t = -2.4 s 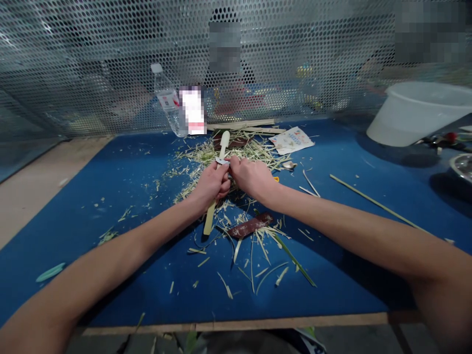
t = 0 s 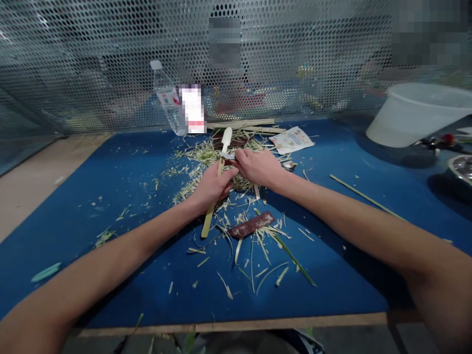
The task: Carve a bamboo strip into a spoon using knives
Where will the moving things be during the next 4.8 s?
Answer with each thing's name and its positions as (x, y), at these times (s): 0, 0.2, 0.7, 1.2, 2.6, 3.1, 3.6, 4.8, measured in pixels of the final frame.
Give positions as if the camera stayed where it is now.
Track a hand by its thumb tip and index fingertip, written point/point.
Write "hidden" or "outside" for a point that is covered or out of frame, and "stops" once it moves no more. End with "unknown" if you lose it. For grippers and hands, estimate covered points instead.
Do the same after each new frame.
yellow-handled utility knife: (237, 157) (237, 154) (234, 166) (234, 166) (226, 163) (225, 163) (230, 162) (243, 151)
left hand: (239, 170)/(237, 170) (240, 171)/(240, 168) (239, 169)/(237, 169) (238, 170)/(235, 174) (230, 164)/(227, 168) (229, 164)/(225, 168) (233, 165)/(221, 175) (233, 166)/(220, 176)
right hand: (234, 162)/(239, 159) (236, 156)/(242, 154) (234, 171)/(232, 163) (233, 171)/(230, 164) (229, 164)/(229, 162) (230, 165)/(229, 163) (229, 167)/(233, 164) (238, 156)/(243, 156)

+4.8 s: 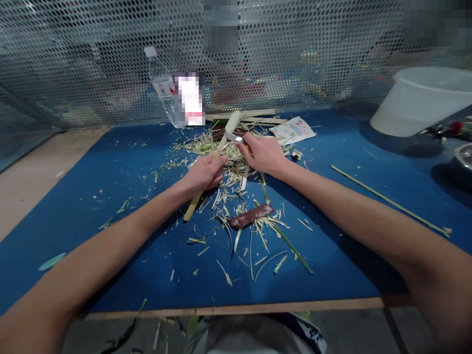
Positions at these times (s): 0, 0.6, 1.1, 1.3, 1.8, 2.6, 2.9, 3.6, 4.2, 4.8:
yellow-handled utility knife: (243, 142) (232, 156) (230, 156) (231, 156) (230, 156) (228, 155) (229, 154) (229, 153) (236, 131) (235, 157)
right hand: (237, 147)/(243, 147) (228, 161)/(234, 159) (226, 159)/(233, 159) (227, 160)/(233, 159) (226, 160)/(232, 160) (225, 158)/(232, 159) (225, 157)/(232, 159) (226, 158)/(234, 158) (231, 137)/(239, 139) (230, 162)/(237, 158)

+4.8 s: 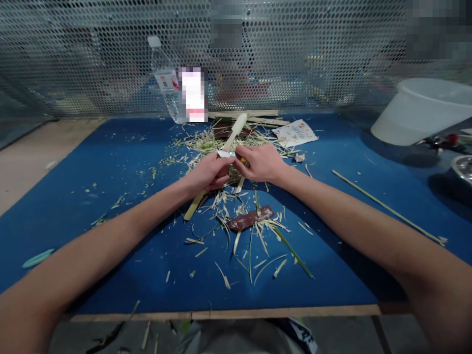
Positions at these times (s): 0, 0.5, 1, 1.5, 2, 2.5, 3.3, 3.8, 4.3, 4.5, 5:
pale green bamboo spoon: (217, 165) (218, 167) (216, 165) (216, 164) (216, 162) (215, 156) (215, 159) (218, 159) (215, 159) (215, 157) (218, 157)
yellow-handled utility knife: (237, 156) (239, 156) (239, 152) (234, 153) (233, 154) (236, 142) (236, 155) (237, 154) (234, 150) (238, 141) (235, 151)
left hand: (235, 159)/(229, 164) (239, 160)/(222, 171) (236, 158)/(224, 165) (234, 155)/(226, 163) (232, 155)/(223, 162) (230, 152)/(222, 161) (233, 156)/(220, 162) (233, 153)/(227, 163) (231, 150)/(223, 163) (233, 151)/(223, 163) (237, 154)/(227, 165)
right hand: (232, 161)/(239, 158) (237, 160)/(242, 157) (234, 153)/(241, 155) (230, 158)/(238, 158) (228, 157)/(236, 159) (228, 148)/(235, 153) (229, 161)/(236, 158) (232, 158)/(239, 155) (229, 151)/(238, 151) (231, 145)/(239, 146) (230, 158)/(238, 156)

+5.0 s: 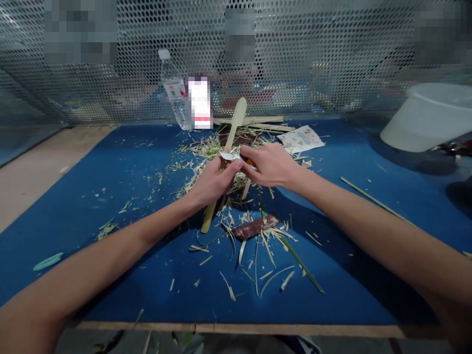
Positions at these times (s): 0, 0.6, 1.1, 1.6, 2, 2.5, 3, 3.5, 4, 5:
pale green bamboo spoon: (224, 163) (221, 164) (219, 169) (222, 167) (223, 168) (218, 168) (221, 165) (215, 171) (221, 171) (222, 170)
left hand: (243, 161)/(233, 172) (240, 160)/(229, 171) (240, 160)/(226, 174) (240, 170)/(229, 174) (239, 161)/(232, 173) (238, 157)/(229, 173) (240, 156)/(229, 175) (237, 154)/(225, 175) (233, 161)/(231, 164) (242, 161)/(240, 160)
right hand: (236, 164)/(244, 162) (235, 161)/(242, 159) (236, 160)/(243, 158) (235, 158)/(242, 158) (234, 164)/(242, 164) (236, 157)/(243, 158) (235, 162)/(240, 163) (234, 158)/(241, 163) (233, 161)/(242, 164) (235, 163)/(232, 156)

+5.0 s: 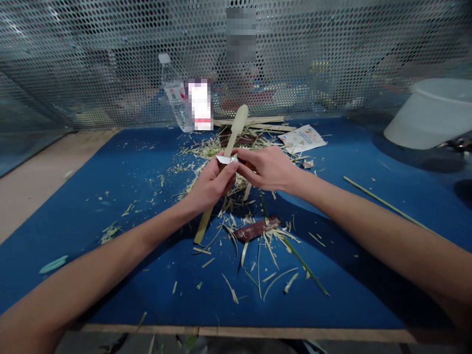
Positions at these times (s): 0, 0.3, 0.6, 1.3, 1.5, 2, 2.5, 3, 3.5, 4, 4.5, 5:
pale green bamboo spoon: (223, 172) (222, 172) (222, 173) (220, 171) (222, 170) (220, 171) (218, 176) (221, 174) (222, 179) (222, 177) (221, 182) (219, 180)
left hand: (242, 162)/(241, 161) (240, 162)/(234, 163) (238, 161)/(233, 167) (237, 157)/(233, 167) (237, 158)/(233, 167) (236, 157)/(235, 165) (235, 159)/(231, 168) (235, 162)/(234, 169) (236, 163)/(232, 174) (239, 162)/(235, 174) (239, 163)/(233, 176) (237, 162)/(231, 175)
right hand: (236, 165)/(232, 157) (235, 167)/(240, 167) (234, 166)/(241, 166) (234, 159)/(242, 161) (233, 163)/(240, 166) stops

